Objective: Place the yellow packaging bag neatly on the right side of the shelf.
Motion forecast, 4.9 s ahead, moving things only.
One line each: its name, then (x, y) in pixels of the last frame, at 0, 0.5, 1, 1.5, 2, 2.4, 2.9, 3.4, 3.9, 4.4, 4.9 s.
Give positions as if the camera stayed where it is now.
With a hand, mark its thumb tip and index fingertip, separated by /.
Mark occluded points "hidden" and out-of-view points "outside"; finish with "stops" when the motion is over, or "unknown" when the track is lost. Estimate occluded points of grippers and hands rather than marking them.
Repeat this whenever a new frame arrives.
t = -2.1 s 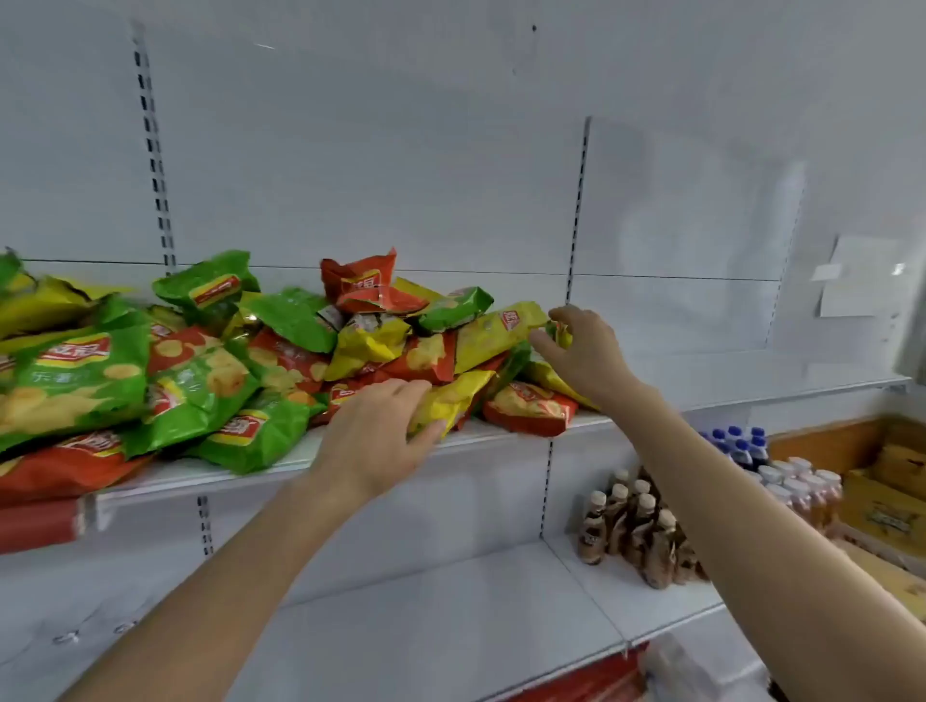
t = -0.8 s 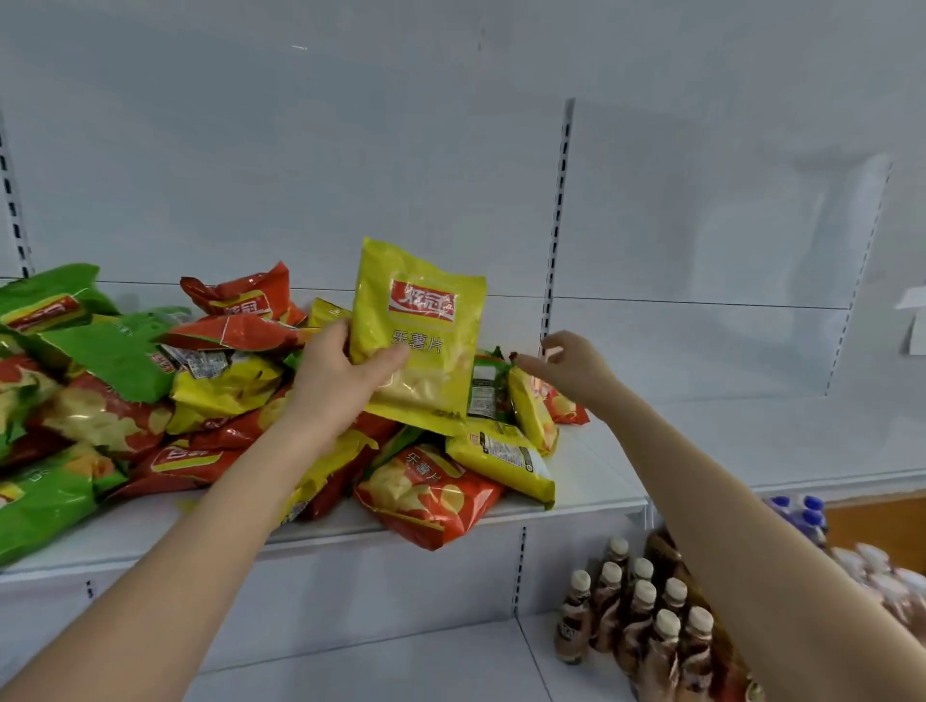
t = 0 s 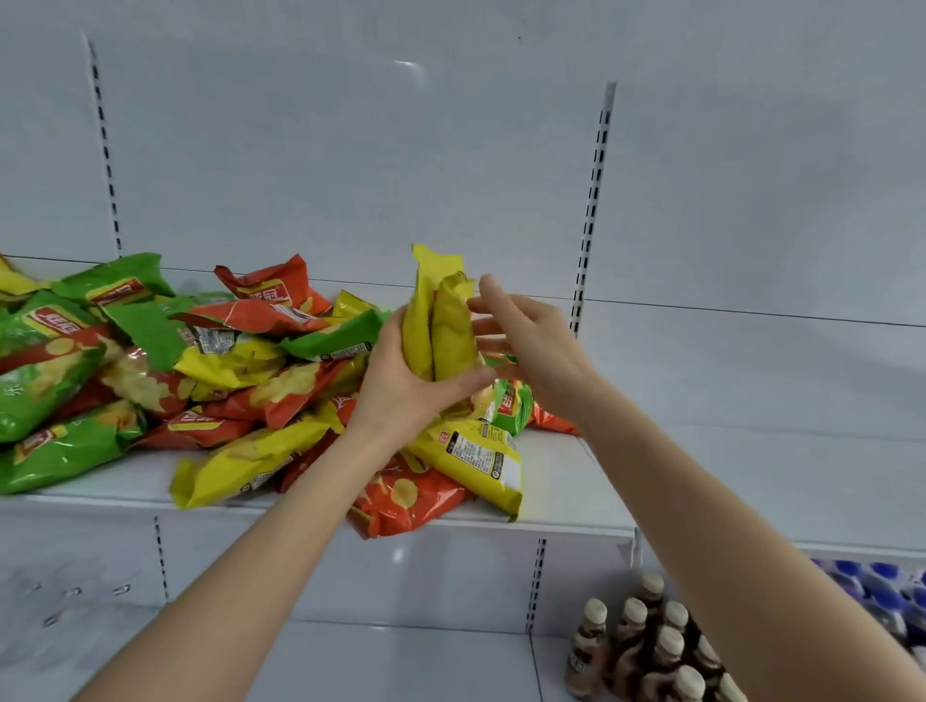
yellow chip bag: (424, 307) (295, 275) (287, 283) (538, 324) (762, 361) (889, 359) (881, 363) outside outside outside outside
yellow chip bag: (454, 333) (359, 316) (356, 331) (582, 375) (803, 409) (908, 402) (892, 407) outside outside outside outside
yellow chip bag: (472, 460) (472, 460) (515, 396) (651, 373) outside outside outside outside outside outside outside
left hand: (495, 369)/(437, 300) (351, 337)/(306, 285) (345, 349)/(299, 293) (598, 399)/(550, 342) (820, 423)/(762, 380) (925, 414)/(877, 371) (910, 411)/(866, 374) outside outside/(918, 394) outside outside
right hand: (481, 277)/(462, 307) (455, 421)/(479, 393) (514, 373)/(522, 390) (678, 343)/(658, 377) outside outside outside outside outside outside outside

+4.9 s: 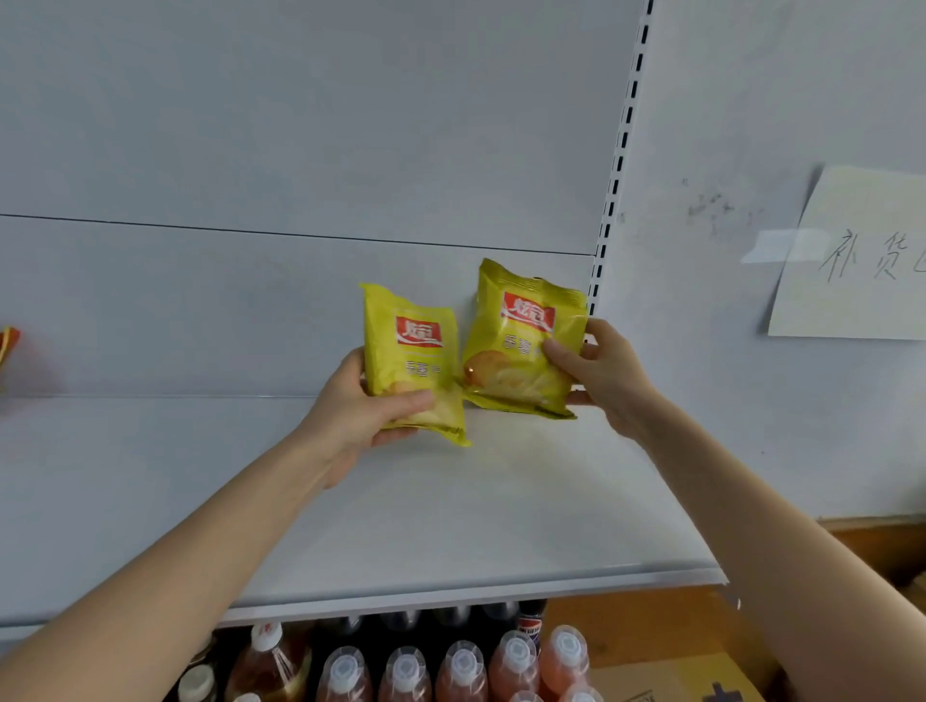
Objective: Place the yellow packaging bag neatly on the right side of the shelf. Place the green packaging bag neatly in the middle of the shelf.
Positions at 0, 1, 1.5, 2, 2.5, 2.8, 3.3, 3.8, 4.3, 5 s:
yellow chip bag: (414, 359) (421, 368) (509, 367) (518, 379) (520, 380) (537, 382) (551, 371) stops
yellow chip bag: (524, 342) (531, 315) (531, 315) (531, 315) (531, 315) (531, 315) (531, 315) hidden hidden hidden
left hand: (431, 397)/(406, 352) (417, 402)/(416, 371) (499, 405)/(468, 364) (485, 408)/(474, 381) (493, 412)/(486, 354) (515, 405)/(503, 353) (504, 426)/(476, 413) (135, 524)/(156, 470) unknown
right hand: (543, 343)/(555, 327) (544, 350)/(579, 332) (538, 359)/(534, 350) (542, 367)/(553, 356) (549, 379)/(546, 357) (563, 374)/(564, 358) (595, 341)/(606, 324) (186, 340)/(203, 318) outside outside

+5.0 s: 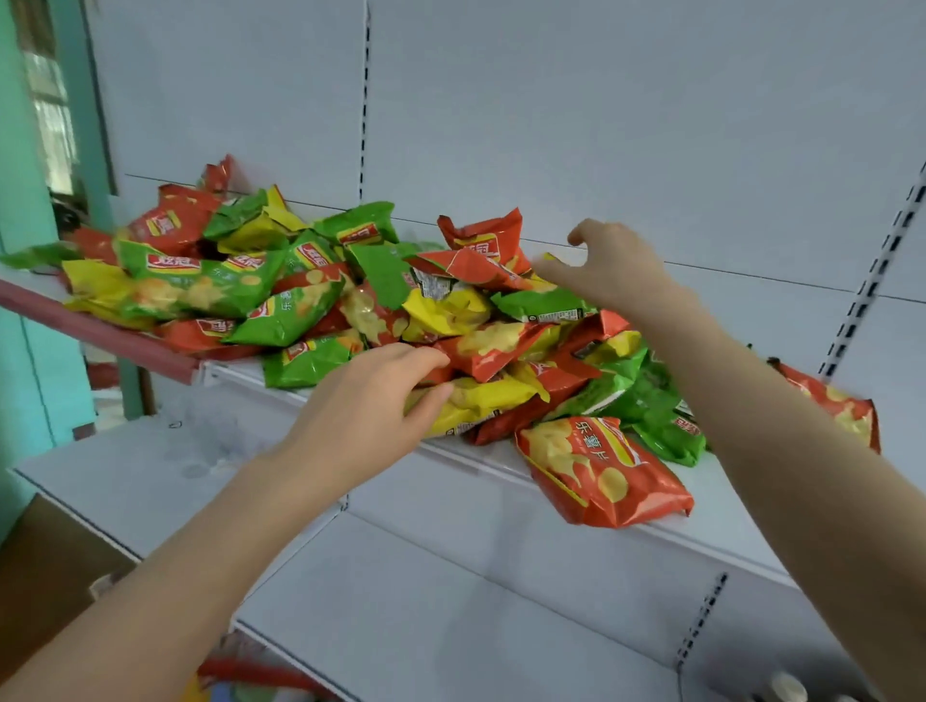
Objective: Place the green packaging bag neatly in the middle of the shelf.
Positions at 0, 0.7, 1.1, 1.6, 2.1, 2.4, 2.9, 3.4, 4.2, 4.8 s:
green chip bag: (543, 304) (641, 304) (607, 290) (582, 287) (561, 240) (545, 233) (586, 229) (532, 221) (532, 202) (868, 288)
green chip bag: (648, 402) (648, 402) (648, 402) (773, 316) (650, 266) (631, 265) (657, 247) (586, 209) (591, 196) outside
green chip bag: (680, 434) (680, 434) (680, 434) (680, 434) (680, 434) (704, 389) (766, 250) (666, 239) (664, 232) outside
green chip bag: hidden hidden hidden hidden hidden hidden (721, 369) (721, 369) (851, 187) outside
left hand: (454, 387)/(444, 371) (549, 308)/(515, 248) (582, 284)/(572, 266) (593, 288)/(576, 260) (641, 258)/(606, 242) (620, 256)/(581, 237) (689, 235)/(629, 232) (642, 246)/(577, 228) (639, 245)/(563, 204) outside
right hand: (538, 255)/(571, 239) (682, 295)/(679, 259) (759, 346)/(785, 342) (808, 318)/(865, 289) (752, 307)/(780, 292) (730, 357)/(737, 345) (839, 228)/(854, 237) (781, 240)/(755, 245) (866, 213)/(844, 236) outside

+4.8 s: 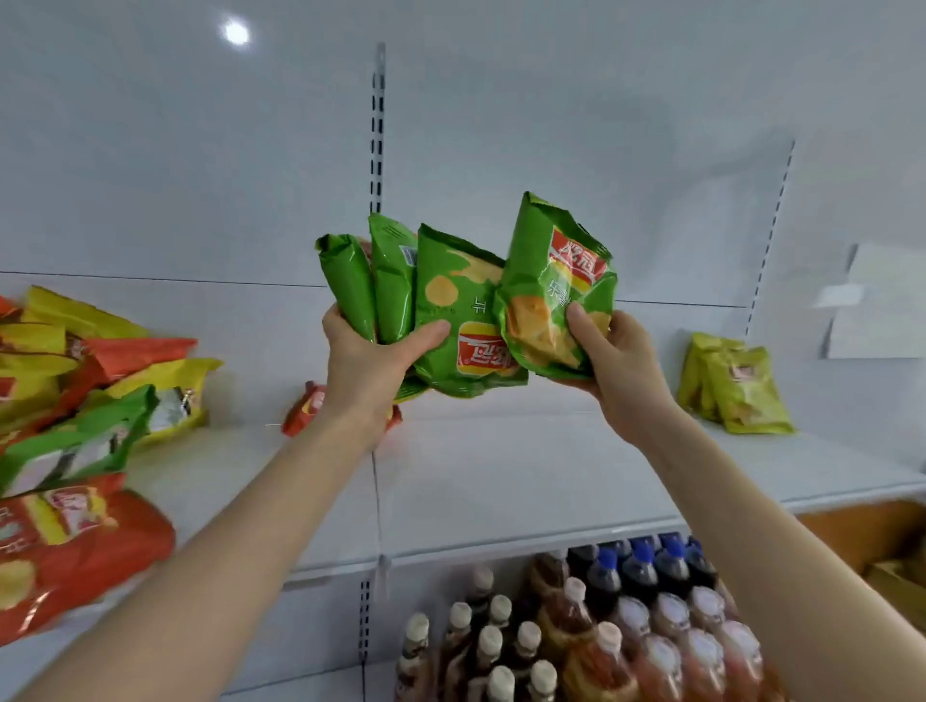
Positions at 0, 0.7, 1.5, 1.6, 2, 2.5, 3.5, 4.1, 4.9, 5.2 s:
green chip bag: (349, 287) (545, 352) (535, 365) (530, 367) (510, 368) (528, 364) (559, 361) (590, 352) (610, 351) (600, 354)
green chip bag: (394, 278) (579, 346) (560, 361) (553, 361) (531, 361) (551, 358) (584, 354) (620, 344) (643, 352) (642, 345)
green chip bag: (463, 314) (664, 376) (643, 387) (643, 384) (624, 377) (646, 378) (684, 377) (737, 363) (751, 394) (753, 383)
green chip bag: (556, 292) (681, 359) (668, 372) (673, 349) (665, 363) (638, 395) (653, 384) (659, 352) stops
left hand: (443, 325)/(370, 296) (607, 381)/(548, 361) (596, 394)/(533, 377) (593, 392)/(527, 377) (564, 388)/(516, 376) (583, 389)/(531, 374) (610, 387)/(560, 367) (646, 367)/(586, 354) (654, 390)/(603, 352) (640, 384)/(597, 358)
right hand: (565, 306)/(564, 314) (698, 360)/(698, 360) (685, 362)/(680, 363) (690, 343)/(690, 350) (682, 364)/(681, 359) (651, 389)/(660, 397) (666, 391)/(682, 383) (675, 368)/(671, 352) (670, 387)/(640, 360) (665, 361)/(665, 325)

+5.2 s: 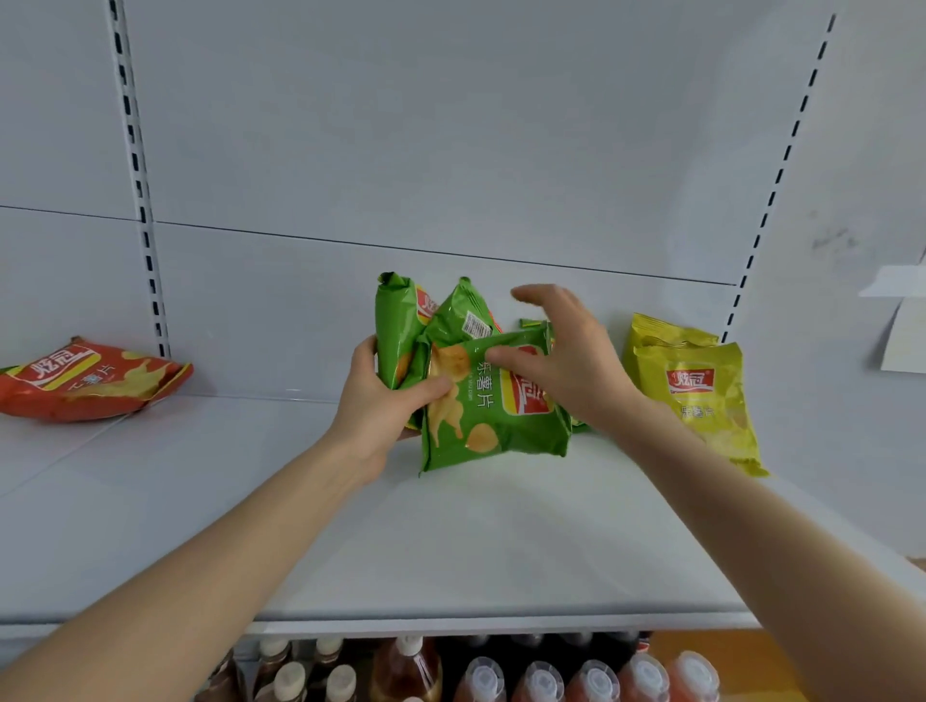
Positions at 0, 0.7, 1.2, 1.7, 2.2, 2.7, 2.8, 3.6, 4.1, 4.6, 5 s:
green chip bag: (399, 327) (355, 320) (352, 326) (362, 327) (385, 319) (422, 310) (439, 314) (380, 307) (403, 305) (390, 324) (412, 338)
green chip bag: (459, 318) (428, 334) (429, 341) (438, 344) (469, 338) (474, 345) (501, 340) (491, 324) (479, 373) (572, 322) (575, 392)
green chip bag: (493, 398) (544, 328) (572, 387) (568, 384) (575, 401) (575, 401) (575, 401) (575, 401) (575, 401) (575, 401) hidden
left hand: (451, 376)/(404, 332) (411, 355)/(375, 326) (408, 362)/(374, 334) (418, 365)/(385, 335) (438, 367)/(410, 330) (449, 341)/(422, 307) (441, 334)/(421, 303) (422, 322)/(397, 317) (427, 338)/(411, 326) (399, 317)/(386, 317) (413, 335)/(406, 332)
right hand: (485, 345)/(509, 290) (586, 312)/(587, 294) (580, 354)/(581, 316) (547, 406)/(554, 361) (542, 332)/(560, 307) (463, 299)/(490, 300) (448, 314)/(488, 300) (520, 328)/(531, 319) (520, 303)/(531, 271) (620, 307)/(628, 284) (606, 358)/(614, 336)

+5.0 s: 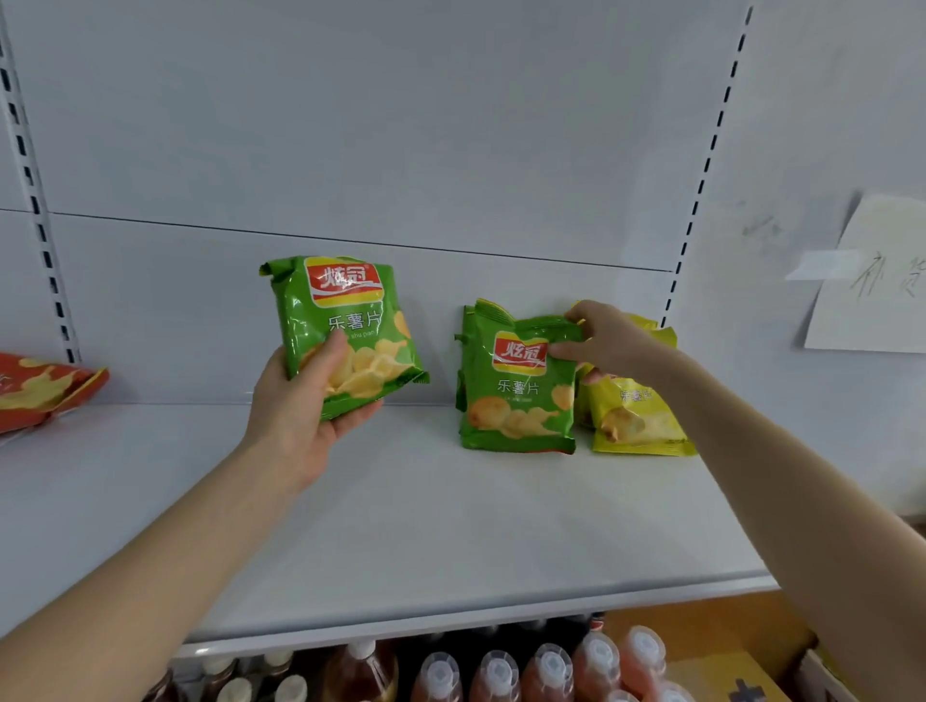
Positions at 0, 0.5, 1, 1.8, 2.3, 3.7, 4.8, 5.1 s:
green chip bag: (344, 333) (380, 346) (413, 349) (534, 423) (523, 402) (531, 402) (528, 410) (530, 410)
green chip bag: (519, 382) (517, 396) (517, 391) (533, 331) stops
left hand: (344, 330)/(339, 327) (371, 342)/(374, 338) (399, 354)/(407, 337) (499, 395)/(448, 357) (500, 422)/(482, 367) (529, 370)/(501, 346) (510, 399)/(463, 330) (515, 421)/(459, 353)
right hand: (547, 347)/(556, 325) (538, 346)/(553, 317) (509, 414)/(508, 369) (551, 417)/(558, 365) (536, 399)/(562, 339) (535, 407)/(576, 346) (536, 412)/(559, 352) (544, 409)/(564, 356)

